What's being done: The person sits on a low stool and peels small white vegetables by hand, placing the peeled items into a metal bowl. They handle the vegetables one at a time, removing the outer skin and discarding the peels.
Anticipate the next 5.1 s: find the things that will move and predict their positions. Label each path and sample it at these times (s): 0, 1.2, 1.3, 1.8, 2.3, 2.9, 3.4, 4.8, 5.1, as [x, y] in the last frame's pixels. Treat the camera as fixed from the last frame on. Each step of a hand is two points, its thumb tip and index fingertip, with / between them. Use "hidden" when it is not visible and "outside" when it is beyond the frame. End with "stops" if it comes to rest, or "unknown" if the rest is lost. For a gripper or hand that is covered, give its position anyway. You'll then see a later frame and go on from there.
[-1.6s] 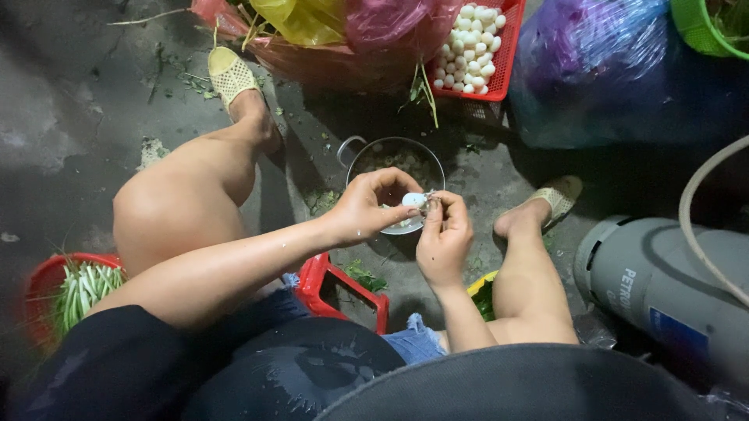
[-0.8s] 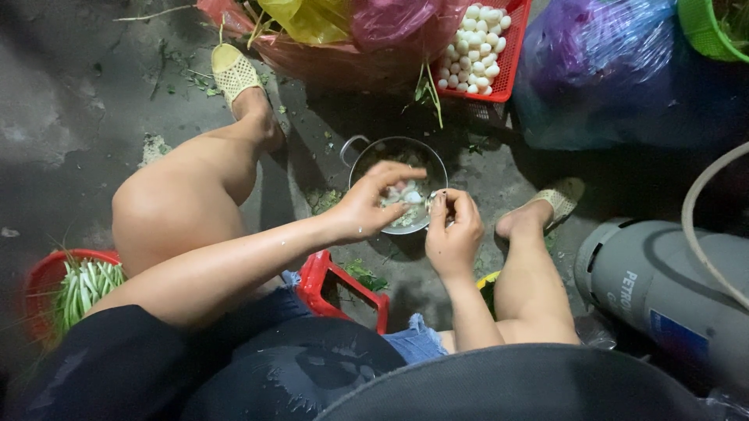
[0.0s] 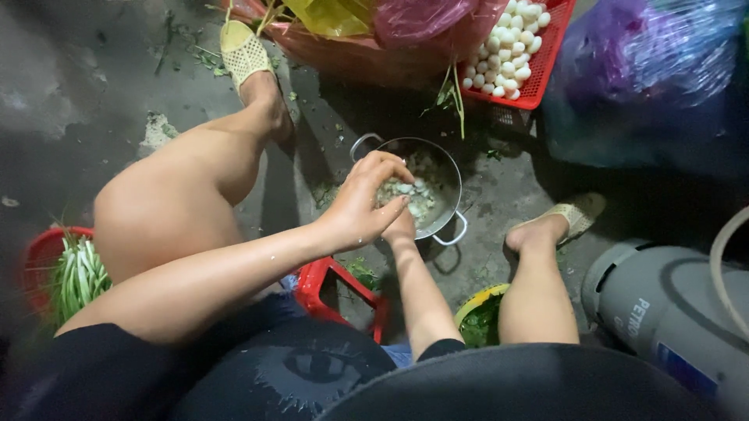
small quail egg: hidden [396, 190] [401, 188] [432, 208] [431, 215] [433, 216] [438, 218] [435, 211] [432, 214]
left hand: [403, 202]/[410, 184] [411, 198]/[414, 183] [411, 196]/[415, 183] [429, 219]/[436, 204] [435, 223]/[436, 207] [431, 221]/[437, 209] [432, 224]/[440, 211] [433, 217]/[445, 199] [438, 224]/[446, 201]
right hand: [403, 211]/[404, 209] [410, 194]/[404, 194] [417, 193]/[410, 192] [448, 202]/[436, 201] [440, 217]/[438, 215] [447, 219]/[446, 215] [452, 212]/[449, 210] stops

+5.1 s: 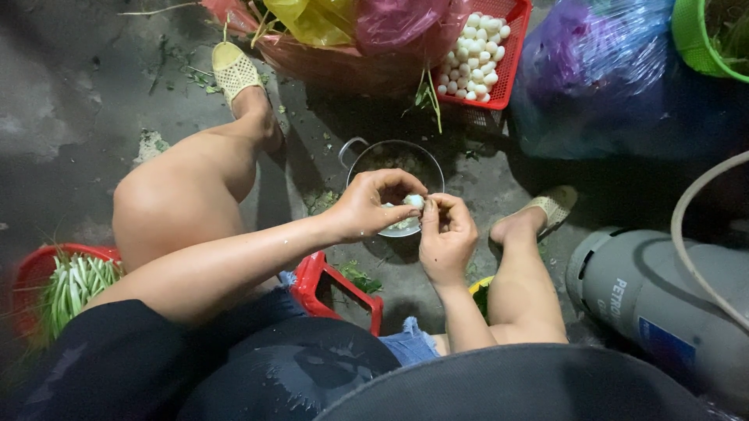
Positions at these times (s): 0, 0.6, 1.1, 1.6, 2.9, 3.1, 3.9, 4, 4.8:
left hand: [420, 211]/[426, 189] [418, 209]/[428, 193] [420, 211]/[425, 198] [415, 209]/[416, 192] [383, 184]/[389, 162] [388, 183]/[393, 162] [399, 211]/[409, 188] [411, 220]/[417, 201] [419, 216]/[423, 199]
right hand: [435, 199]/[430, 199] [446, 198]/[439, 197] [433, 203]/[428, 198] [422, 199]/[425, 196] [373, 216]/[372, 213] [372, 213]/[373, 211] [417, 194]/[414, 184] [430, 204]/[427, 195] [440, 209]/[437, 208]

